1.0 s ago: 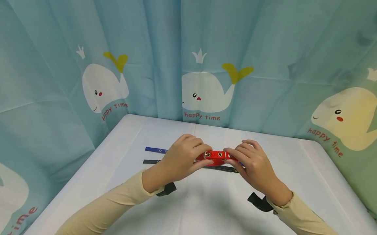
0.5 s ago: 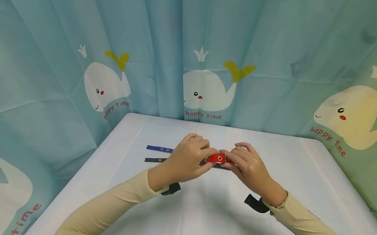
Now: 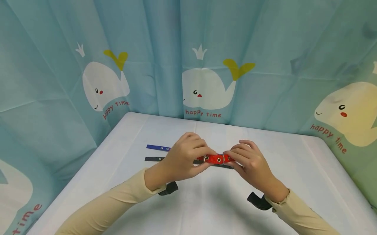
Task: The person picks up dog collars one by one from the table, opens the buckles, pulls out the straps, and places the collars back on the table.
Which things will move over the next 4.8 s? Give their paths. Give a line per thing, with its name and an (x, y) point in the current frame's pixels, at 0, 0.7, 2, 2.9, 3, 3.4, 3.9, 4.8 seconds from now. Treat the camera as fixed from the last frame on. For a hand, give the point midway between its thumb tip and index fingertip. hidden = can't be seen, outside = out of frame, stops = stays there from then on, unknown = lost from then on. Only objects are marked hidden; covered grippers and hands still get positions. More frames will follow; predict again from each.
red dog collar: (217, 159) (215, 160) (213, 164) stops
left hand: (214, 160) (215, 160) (208, 173) (210, 163) (212, 164) (213, 166) (211, 162) (208, 162)
right hand: (225, 159) (218, 160) (221, 163) (219, 166) (218, 164) (217, 165) (215, 163) (212, 164)

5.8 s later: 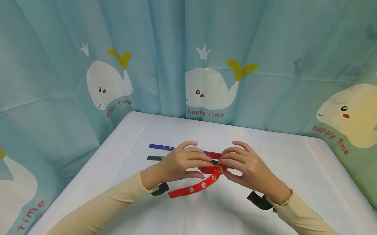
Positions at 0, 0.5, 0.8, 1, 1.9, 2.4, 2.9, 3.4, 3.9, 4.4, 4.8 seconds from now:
red dog collar: (212, 171) (216, 169) (218, 163) (217, 164) (218, 161) (217, 160) (216, 158) (216, 156) (215, 158) stops
left hand: (209, 171) (211, 168) (211, 165) (213, 165) (213, 161) (212, 161) (207, 154) (210, 158) stops
right hand: (220, 168) (216, 167) (222, 165) (221, 165) (222, 162) (215, 162) (216, 161) (221, 159) (221, 159) (217, 161) (222, 160)

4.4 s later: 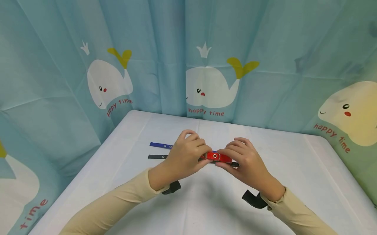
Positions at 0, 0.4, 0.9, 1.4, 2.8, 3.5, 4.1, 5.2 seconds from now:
right hand: (218, 160) (222, 159) (220, 160) (227, 159) (218, 160) (217, 160) (224, 159) (216, 161)

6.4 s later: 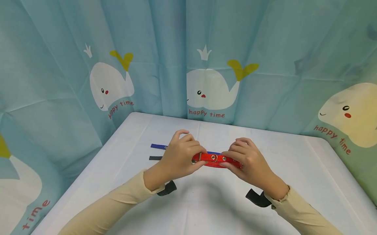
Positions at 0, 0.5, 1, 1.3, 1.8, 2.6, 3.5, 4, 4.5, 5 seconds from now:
red dog collar: (215, 160) (215, 162) (216, 162) (215, 162) (210, 160) (214, 161) (212, 176) (207, 175) (206, 176) (204, 150)
left hand: (206, 159) (210, 160) (212, 161) (211, 161) (208, 160) (209, 159) (208, 160) (210, 161) (215, 165) (194, 153)
right hand: (221, 161) (219, 163) (216, 163) (216, 163) (217, 162) (220, 162) (225, 168) (223, 163) (223, 165) (253, 152)

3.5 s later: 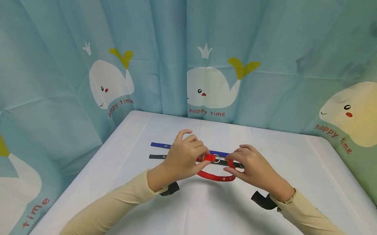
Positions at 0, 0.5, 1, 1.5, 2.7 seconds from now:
red dog collar: (212, 176) (207, 175) (207, 175) (204, 150) (212, 144)
left hand: (209, 159) (211, 160) (216, 164) (194, 152) (181, 140)
right hand: (226, 168) (223, 162) (223, 164) (254, 152) (245, 149)

